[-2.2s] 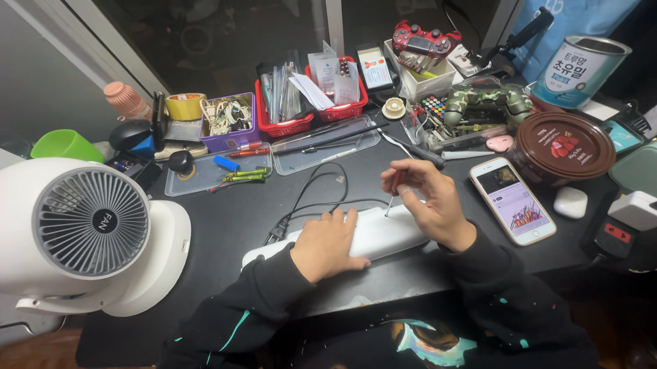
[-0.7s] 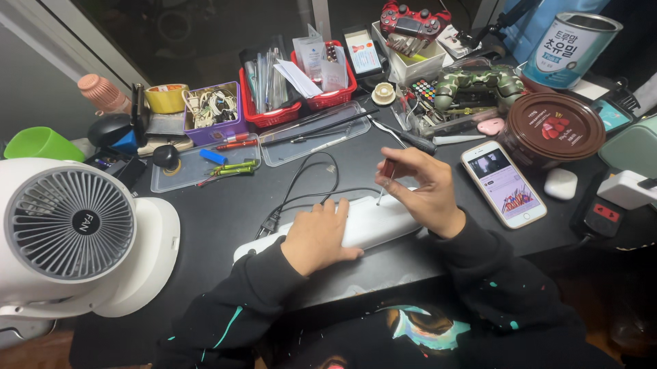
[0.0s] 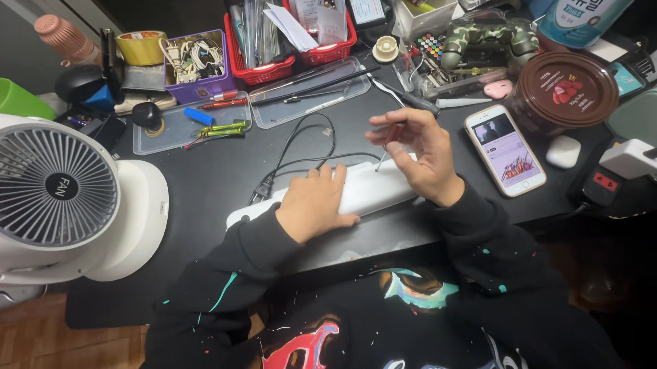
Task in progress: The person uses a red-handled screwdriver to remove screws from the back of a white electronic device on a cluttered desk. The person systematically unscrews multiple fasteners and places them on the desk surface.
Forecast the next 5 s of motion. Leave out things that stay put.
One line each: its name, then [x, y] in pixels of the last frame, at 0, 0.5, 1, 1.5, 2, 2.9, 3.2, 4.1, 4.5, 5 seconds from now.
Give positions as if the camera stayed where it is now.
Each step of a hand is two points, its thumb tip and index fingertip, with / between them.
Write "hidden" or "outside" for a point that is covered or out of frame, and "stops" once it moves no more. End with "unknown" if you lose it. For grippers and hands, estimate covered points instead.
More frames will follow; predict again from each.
red-handled screwdriver: [392, 138] [391, 138] [394, 132] [390, 135] [393, 137] [395, 133] [399, 133] [397, 132] [400, 132] [415, 129]
left hand: [354, 218]/[337, 171] [354, 224]/[339, 173] [359, 221]/[338, 173] [354, 219]/[337, 172] [354, 218]/[338, 171] [354, 219]/[338, 170] [354, 219]/[338, 171] [355, 220]/[339, 171] [354, 220]/[338, 171] [374, 210]/[346, 157]
right hand: [387, 142]/[387, 117] [386, 145]/[397, 104] [404, 134]/[396, 108] [385, 144]/[396, 102] [386, 145]/[392, 110] [391, 137]/[398, 99] [397, 136]/[405, 98] [394, 137]/[403, 92] [403, 135]/[405, 100] [424, 127]/[435, 93]

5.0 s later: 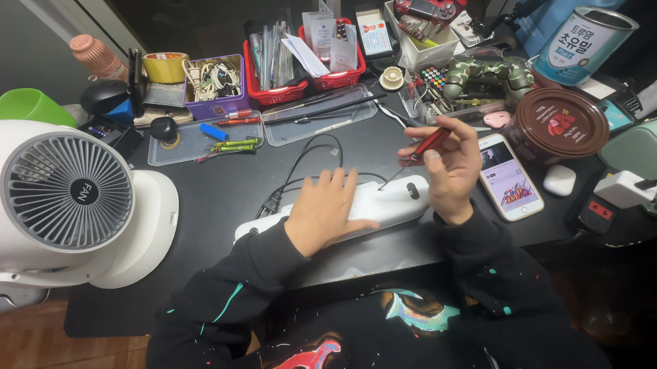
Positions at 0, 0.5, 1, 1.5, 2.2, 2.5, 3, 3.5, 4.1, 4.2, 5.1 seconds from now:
red-handled screwdriver: [420, 151] [425, 158] [419, 148] [420, 147] [414, 151] [413, 149] [412, 151] [408, 153] [372, 172] [371, 172] [376, 178]
left hand: [379, 226]/[353, 175] [370, 204]/[366, 200] [258, 123]/[265, 119] [277, 140]/[283, 134] [279, 139]/[286, 139] [279, 138]/[285, 137] [279, 140]/[285, 135] [276, 133]/[282, 131] [275, 130]/[280, 124] [282, 135]/[287, 128] [322, 224]/[337, 197]
right hand: [428, 149]/[439, 119] [440, 156]/[456, 123] [429, 144]/[443, 116] [427, 145]/[438, 118] [421, 147]/[431, 119] [419, 148]/[428, 121] [421, 148]/[429, 121] [413, 153]/[421, 125] [375, 176]/[382, 148] [374, 177]/[380, 150] [368, 182]/[374, 156]

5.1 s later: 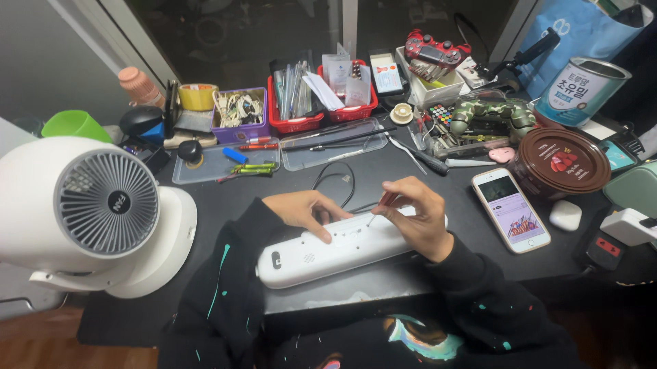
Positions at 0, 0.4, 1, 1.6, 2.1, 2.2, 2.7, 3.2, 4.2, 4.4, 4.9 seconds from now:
right hand: [376, 207]/[383, 182] [377, 207]/[383, 182] [371, 201]/[374, 178] [375, 200]/[376, 181] [376, 201]/[373, 183] [375, 199]/[372, 174] [379, 195]/[375, 171] [378, 198]/[387, 177] [380, 195]/[381, 167] [385, 193]/[384, 168] [376, 199]/[382, 180]

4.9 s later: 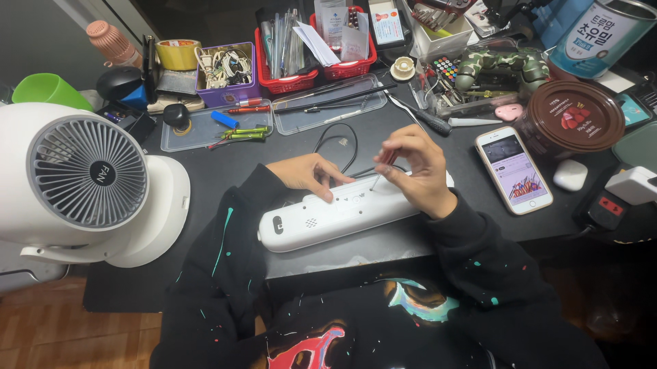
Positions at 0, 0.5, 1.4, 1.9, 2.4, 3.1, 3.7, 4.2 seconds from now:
right hand: [377, 164]/[383, 144] [376, 166]/[383, 135] [376, 165]/[384, 140] [382, 161]/[387, 131] [381, 161]/[388, 135] [387, 162]/[388, 132] [384, 157]/[421, 101] [379, 162]/[390, 128]

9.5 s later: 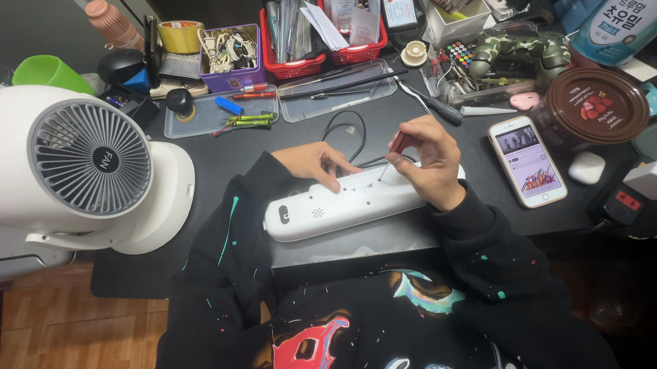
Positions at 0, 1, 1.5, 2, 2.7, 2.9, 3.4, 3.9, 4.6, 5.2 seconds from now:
red-handled screwdriver: [396, 149] [398, 145] [402, 142] [414, 132] [394, 140] stops
left hand: [342, 193]/[359, 172] [341, 194]/[359, 173] [342, 193]/[359, 173] [346, 182]/[361, 160] [343, 148]/[342, 142] [309, 113]/[310, 108] [295, 112]/[304, 103] [294, 118]/[300, 106] [297, 117]/[301, 106] [297, 117]/[306, 104]
right hand: [390, 154]/[401, 124] [396, 152]/[405, 115] [404, 148]/[412, 114] [422, 137]/[441, 106] [400, 145]/[419, 125] [408, 144]/[420, 122] [406, 146]/[415, 122] stops

